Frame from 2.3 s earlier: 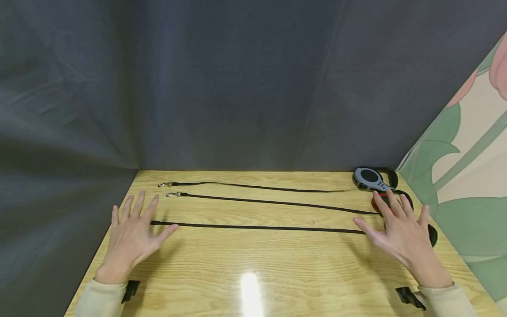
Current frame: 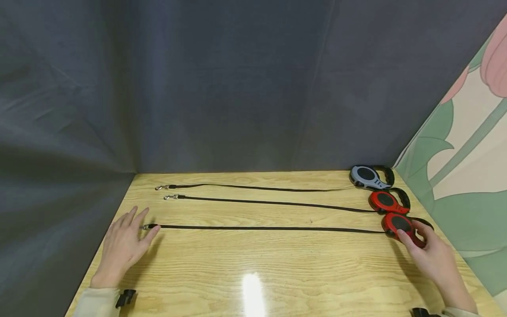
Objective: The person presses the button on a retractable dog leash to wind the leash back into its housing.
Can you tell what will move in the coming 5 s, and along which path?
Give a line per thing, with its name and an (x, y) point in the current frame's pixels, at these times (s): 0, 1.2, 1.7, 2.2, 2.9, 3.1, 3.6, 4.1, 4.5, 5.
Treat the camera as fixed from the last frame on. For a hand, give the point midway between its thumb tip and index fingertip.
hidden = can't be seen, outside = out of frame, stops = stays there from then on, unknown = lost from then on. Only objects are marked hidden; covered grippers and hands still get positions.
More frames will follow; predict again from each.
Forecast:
left hand: (159, 218) (156, 228) (155, 230) (155, 232) (152, 233) (151, 232) (154, 234) (151, 230) (148, 226) (146, 224)
right hand: (413, 225) (414, 238) (410, 241) (408, 243) (414, 230) (419, 229) (421, 231) (422, 231) (426, 232) (417, 228)

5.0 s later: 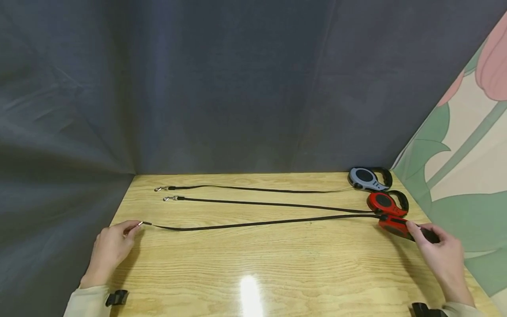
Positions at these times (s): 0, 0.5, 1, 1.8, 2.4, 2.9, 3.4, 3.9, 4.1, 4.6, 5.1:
red retractable dog leash: (400, 227) (396, 221) (394, 220) (393, 223) (390, 233) (395, 220) (402, 219) (400, 221) (400, 221) (398, 220) (395, 219)
left hand: (146, 225) (141, 222) (137, 219) (135, 218) (134, 218) (131, 216) (128, 216) (136, 218) (136, 219) (135, 218) (128, 216)
right hand: (415, 229) (411, 227) (410, 223) (409, 223) (405, 229) (414, 226) (421, 228) (423, 225) (425, 223) (423, 222) (420, 220)

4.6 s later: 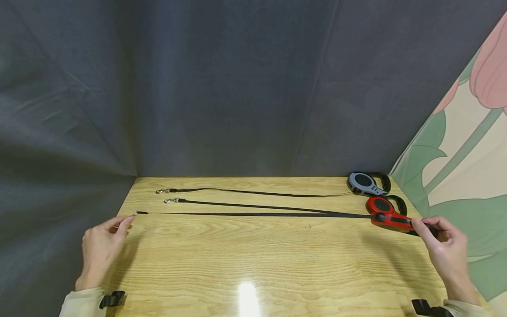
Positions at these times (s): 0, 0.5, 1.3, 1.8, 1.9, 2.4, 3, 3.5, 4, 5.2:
red retractable dog leash: (396, 223) (393, 222) (386, 221) (381, 220) (378, 220) (373, 221) (368, 222) (363, 221) (359, 220) (350, 220)
left hand: (137, 219) (130, 216) (137, 217) (138, 219) (139, 219) (139, 220) (143, 220) (147, 219) (151, 219) (154, 219)
right hand: (421, 225) (418, 223) (409, 221) (402, 220) (400, 220) (394, 219) (388, 220) (383, 218) (379, 217) (369, 217)

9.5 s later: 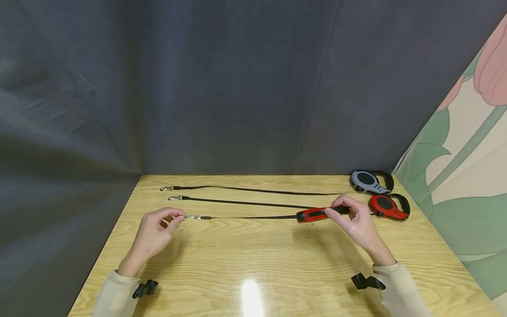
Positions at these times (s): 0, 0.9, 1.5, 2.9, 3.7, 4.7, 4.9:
red retractable dog leash: (317, 215) (305, 216) (300, 219) (284, 224) (277, 226) (268, 227) (267, 228)
left hand: (190, 217) (198, 219) (203, 222) (216, 227) (221, 229) (224, 232) (225, 233)
right hand: (334, 212) (322, 213) (317, 216) (300, 220) (293, 223) (283, 226) (282, 226)

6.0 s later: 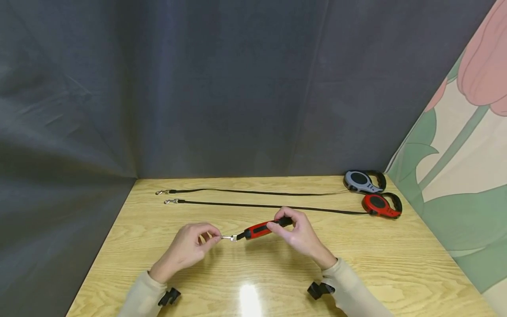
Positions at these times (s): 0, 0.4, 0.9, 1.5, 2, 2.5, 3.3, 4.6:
red retractable dog leash: (263, 229) (262, 229) (257, 231) (251, 233) (240, 232) (231, 237) (227, 245) (228, 245)
left hand: (226, 240) (230, 243) (244, 236) (252, 234) (242, 236) (235, 241) (232, 253) (231, 253)
right hand: (277, 226) (276, 225) (274, 220) (269, 220) (257, 227) (246, 235) (244, 244) (244, 244)

